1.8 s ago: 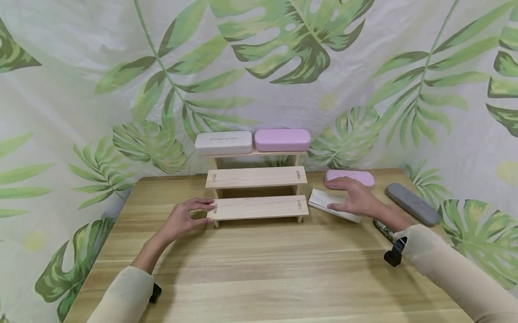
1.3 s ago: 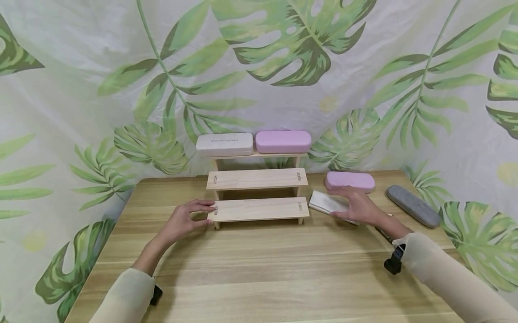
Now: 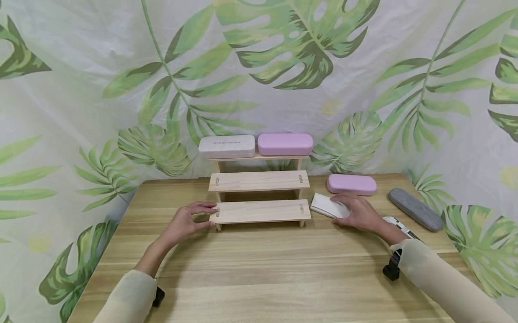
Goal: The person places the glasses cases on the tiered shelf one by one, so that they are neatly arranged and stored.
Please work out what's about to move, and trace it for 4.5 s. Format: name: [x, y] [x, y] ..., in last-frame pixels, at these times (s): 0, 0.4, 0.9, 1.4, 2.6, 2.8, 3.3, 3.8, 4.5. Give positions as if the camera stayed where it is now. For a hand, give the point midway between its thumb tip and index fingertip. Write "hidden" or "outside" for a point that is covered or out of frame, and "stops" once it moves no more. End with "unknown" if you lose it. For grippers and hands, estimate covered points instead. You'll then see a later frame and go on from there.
flat white glasses case: [337, 209] [337, 210] [336, 210] [338, 205] [347, 192] [344, 191] [335, 190] [318, 188] [301, 184]
right hand: [321, 209] [322, 208] [322, 207] [325, 204] [335, 193] [332, 191] [321, 190] [305, 188] [288, 183]

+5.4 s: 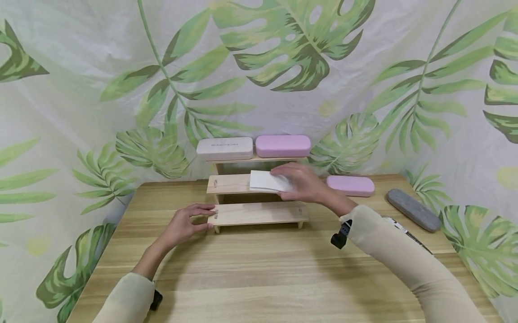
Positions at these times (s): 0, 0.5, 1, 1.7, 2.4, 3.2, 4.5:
flat white glasses case: [279, 182] [268, 183] [260, 184] [250, 182] [244, 182] [240, 181] [230, 181]
right hand: [265, 183] [255, 184] [247, 183] [238, 182] [232, 182] [228, 182] [219, 181]

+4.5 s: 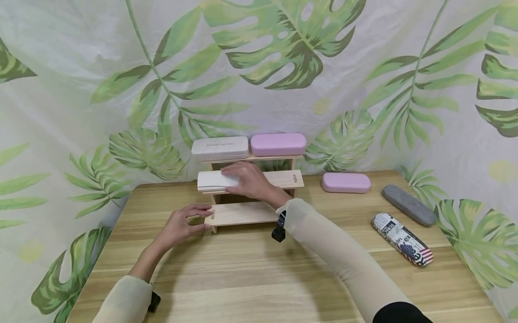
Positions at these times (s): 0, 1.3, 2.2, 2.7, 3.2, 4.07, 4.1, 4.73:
right hand: [215, 181] [211, 180] [217, 184] [234, 189] [253, 192] [291, 202] [293, 203] [318, 209]

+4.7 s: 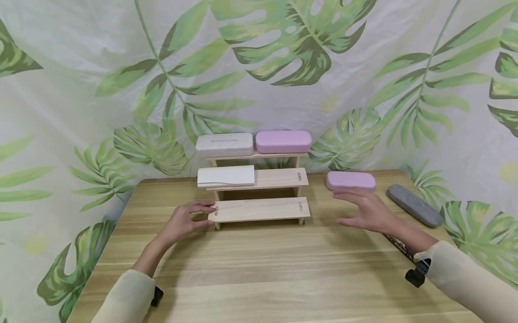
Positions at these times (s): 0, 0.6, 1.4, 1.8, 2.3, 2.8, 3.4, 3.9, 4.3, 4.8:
newspaper-print glasses case: [404, 245] [404, 245] [404, 245] [404, 245] [404, 245] [403, 239] [406, 236] [404, 234] [401, 227] [394, 222]
right hand: [322, 208] [344, 216] [363, 225] [370, 227] [376, 229] [381, 229] [387, 229] [387, 228] [383, 223] [374, 216]

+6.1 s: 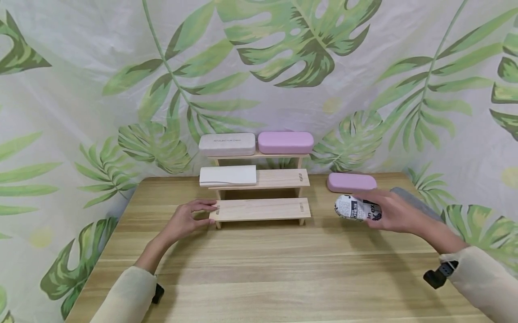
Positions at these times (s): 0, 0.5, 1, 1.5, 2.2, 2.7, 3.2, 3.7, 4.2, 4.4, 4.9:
newspaper-print glasses case: [368, 210] [356, 201] [341, 193] [328, 185] [311, 178] [299, 176] [292, 175] [288, 175] stops
right hand: [349, 207] [336, 199] [323, 190] [311, 182] [294, 176] [284, 174] [277, 174] [273, 174] stops

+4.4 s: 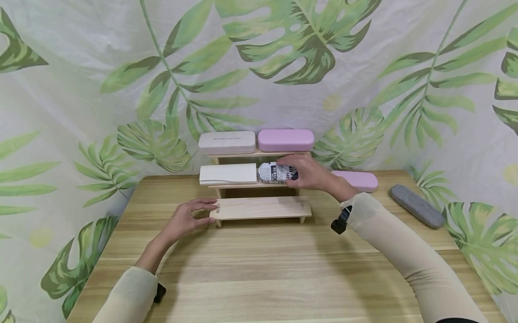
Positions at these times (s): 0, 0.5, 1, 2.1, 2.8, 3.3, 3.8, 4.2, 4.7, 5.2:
right hand: [271, 171] [272, 171] [283, 175] [318, 174] [326, 178] [329, 179] [332, 180] stops

